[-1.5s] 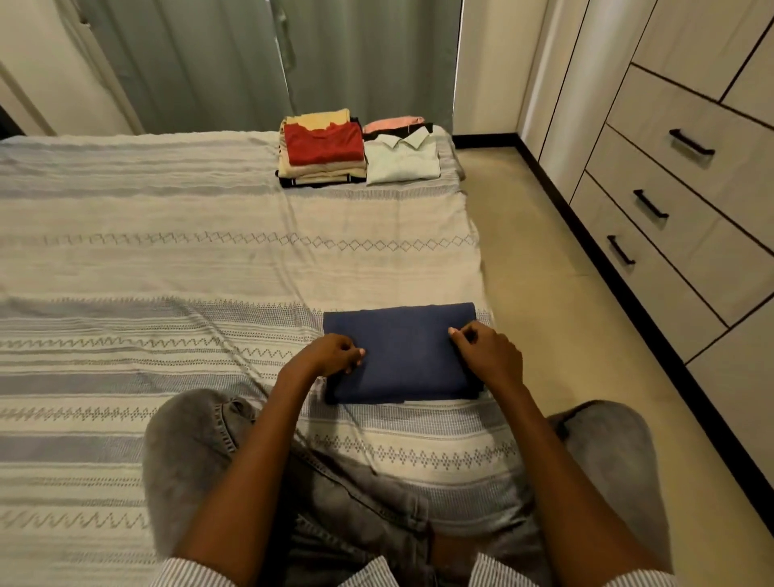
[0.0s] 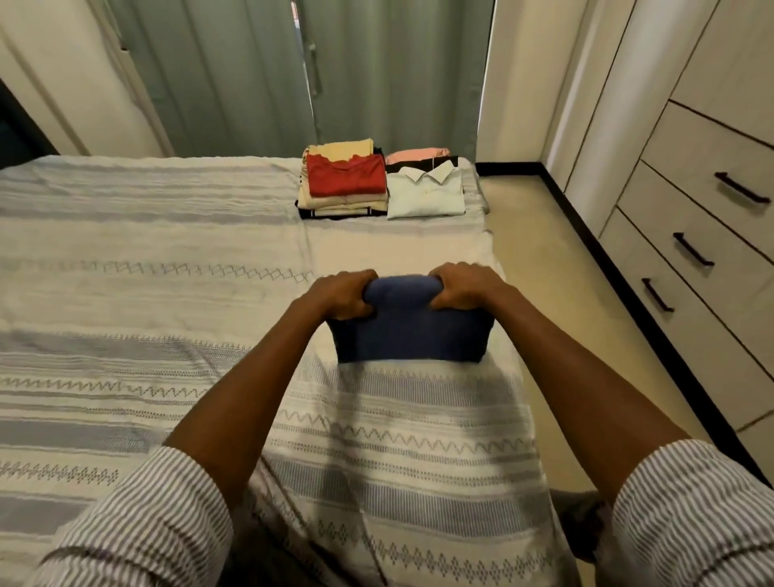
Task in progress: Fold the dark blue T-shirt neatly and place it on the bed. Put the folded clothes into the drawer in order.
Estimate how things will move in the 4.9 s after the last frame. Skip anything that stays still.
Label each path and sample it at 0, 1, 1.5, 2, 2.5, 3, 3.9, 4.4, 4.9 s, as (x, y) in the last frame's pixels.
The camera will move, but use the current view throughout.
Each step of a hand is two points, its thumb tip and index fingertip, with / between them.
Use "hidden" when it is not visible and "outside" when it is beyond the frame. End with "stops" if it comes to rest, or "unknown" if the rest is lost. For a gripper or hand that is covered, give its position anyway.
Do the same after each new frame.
dark blue T-shirt: (409, 321) (350, 170) stops
wardrobe drawer with black handle: (720, 188) (720, 188) (720, 188) (720, 188) (720, 188) (720, 188) (720, 188) (733, 204) (704, 225)
left hand: (372, 310)/(373, 288) (335, 195)/(332, 169) (361, 179)/(351, 176) (434, 257)/(411, 265) (482, 269)/(470, 283) (539, 227)/(529, 240) (712, 152)/(692, 148) (696, 136)/(675, 135) (695, 129)/(704, 118)
right hand: (429, 307)/(430, 293) (367, 182)/(361, 164) (379, 175)/(378, 161) (467, 277)/(457, 269) (491, 263)/(474, 259) (607, 226)/(598, 227) (749, 177)/(772, 179) (725, 189)/(757, 189) (687, 185)/(715, 190)

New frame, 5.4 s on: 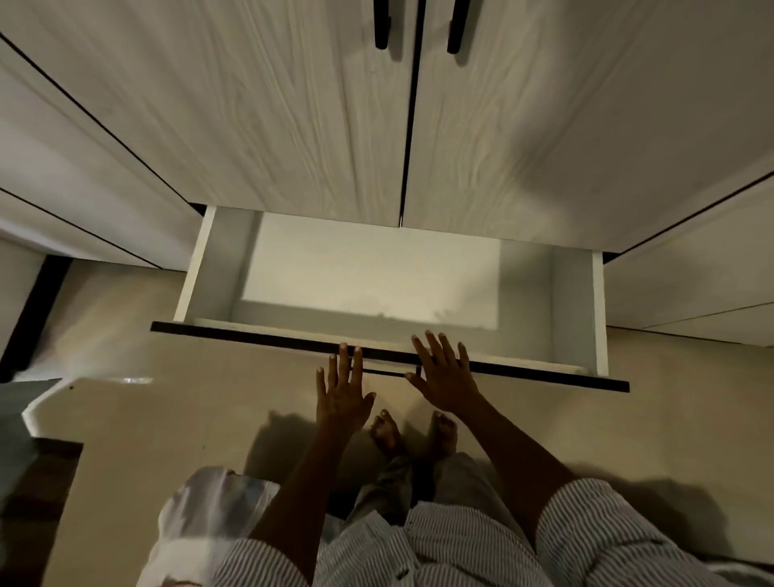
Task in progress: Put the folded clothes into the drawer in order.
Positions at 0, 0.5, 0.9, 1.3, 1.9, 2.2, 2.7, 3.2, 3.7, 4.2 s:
wardrobe drawer with black handle: (393, 303) (356, 342) stops
pale mint collared shirt: outside outside outside outside outside outside outside outside (299, 533) (314, 544)
left hand: (375, 392)/(353, 346) (372, 440)/(347, 397) (391, 487)/(362, 450) (415, 527)/(380, 493) outside outside outside outside outside outside
right hand: (407, 371)/(418, 338) (413, 442)/(412, 392) (429, 492)/(410, 445) (432, 521)/(406, 467) outside outside outside outside (288, 565)/(286, 530) (297, 567)/(296, 538)

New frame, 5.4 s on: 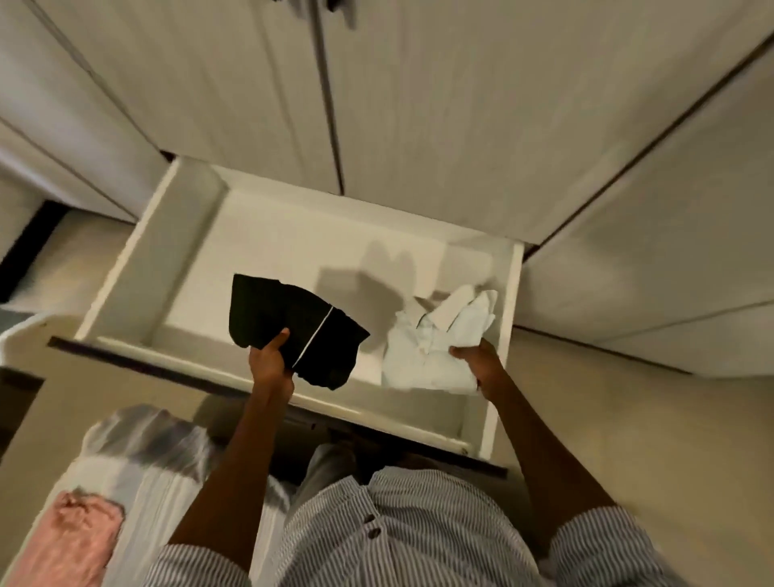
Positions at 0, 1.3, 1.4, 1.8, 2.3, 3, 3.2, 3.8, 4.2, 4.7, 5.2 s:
pale mint collared shirt: (435, 344) (420, 379) stops
black shorts with white stripe: (294, 329) (368, 317) (377, 308) (408, 301) (439, 268) stops
left hand: (291, 332)/(276, 327) (367, 312)/(358, 301) (382, 304)/(372, 294) (392, 281)/(388, 282) (416, 264)/(413, 262) (367, 304)/(372, 306) (308, 333)/(316, 330) (110, 520)/(120, 507) outside outside outside
right hand: (449, 352)/(454, 339) (454, 313)/(421, 329) (454, 313)/(418, 322) (448, 306)/(447, 303) (484, 274)/(490, 270) (420, 322)/(413, 322) (376, 339)/(369, 338) (161, 445)/(168, 451) (119, 542)/(129, 540) outside/(52, 572) (90, 573)/(35, 575)

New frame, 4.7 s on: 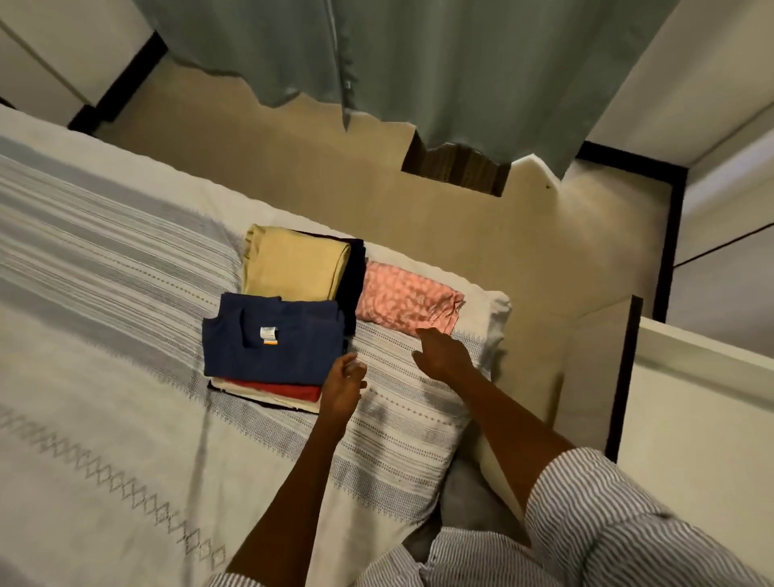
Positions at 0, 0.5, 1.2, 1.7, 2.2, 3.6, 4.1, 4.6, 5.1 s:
pink patterned garment: (409, 300) (409, 295) (442, 358) (552, 446) outside outside stops
left hand: (364, 363)/(359, 356) (371, 321)/(361, 306) (418, 356)/(408, 314) (532, 435)/(534, 415) outside outside (459, 436)/(457, 419) (288, 433)/(279, 425) (262, 424)/(264, 421)
right hand: (415, 351)/(420, 329) (397, 330)/(399, 287) (434, 341)/(433, 338) (585, 474)/(581, 446) outside outside (508, 477)/(505, 473) (337, 441)/(336, 404) (269, 402)/(252, 348)

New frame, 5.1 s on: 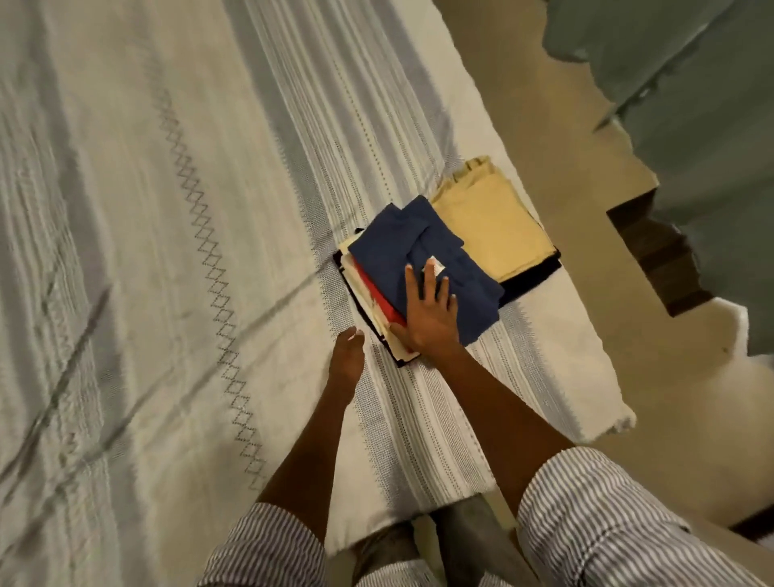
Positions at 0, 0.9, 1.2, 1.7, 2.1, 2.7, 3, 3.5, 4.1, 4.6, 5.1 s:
dark blue T-shirt: (423, 269) (428, 258) (434, 253) (466, 248) (519, 362) outside outside outside outside outside outside
red T-shirt: (381, 300) (394, 286) (410, 280) (445, 264) (508, 393) outside outside outside outside outside outside
pale peach garment: (369, 305) (385, 291) (410, 299) (433, 283) (490, 405) outside outside outside outside outside outside
left hand: (360, 332)/(360, 329) (388, 269)/(384, 278) (399, 236)/(366, 257) (431, 253)/(400, 239) (456, 410)/(492, 344) outside outside outside outside outside outside
right hand: (387, 325)/(414, 268) (403, 299)/(419, 258) (414, 298)/(430, 252) (460, 307)/(492, 262) (518, 437)/(547, 377) outside outside outside outside outside outside

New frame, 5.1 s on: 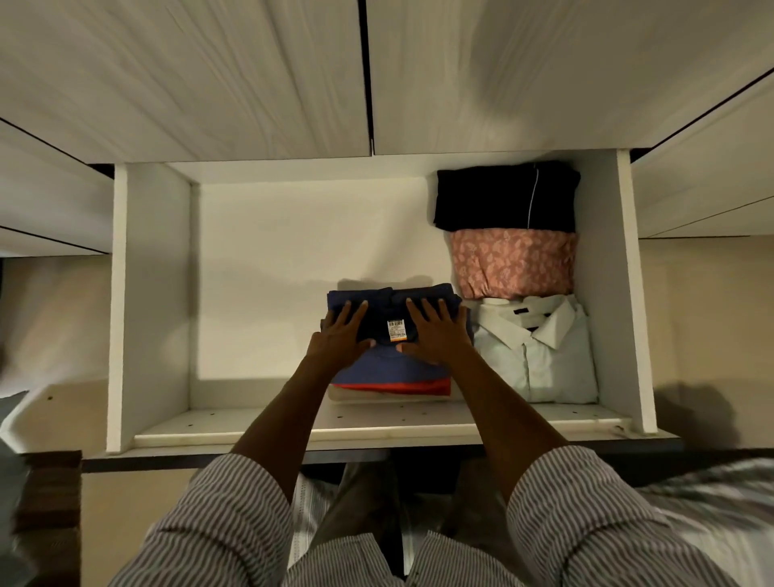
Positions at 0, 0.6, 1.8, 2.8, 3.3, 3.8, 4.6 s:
dark blue T-shirt: (394, 335) (400, 351) stops
left hand: (371, 342)/(362, 301) (352, 359)/(339, 318) outside outside outside outside outside/(237, 581)
right hand: (399, 345)/(411, 299) (397, 346)/(396, 310) outside outside outside outside outside

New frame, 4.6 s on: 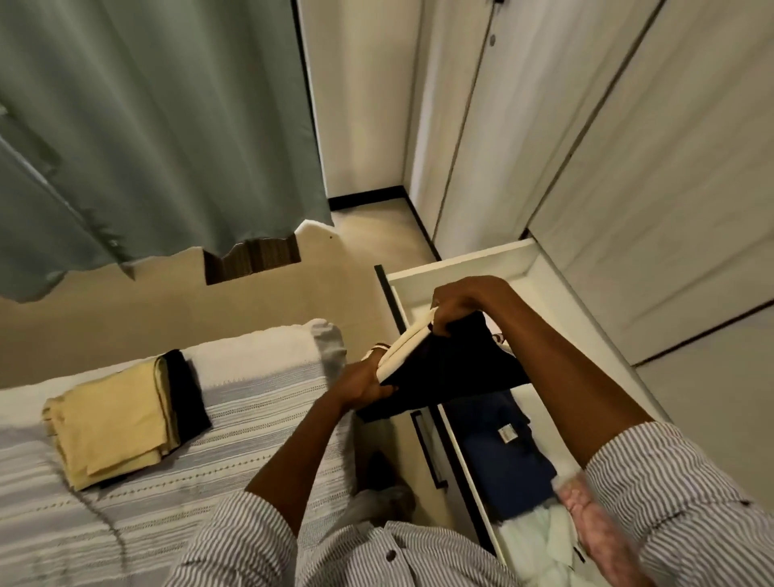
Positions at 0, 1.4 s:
cream and navy folded shirt stack: (435, 361) (592, 357)
left hand: (400, 390)/(392, 355) (526, 352)/(551, 350)
right hand: (444, 333)/(443, 328) (587, 425)/(598, 405)

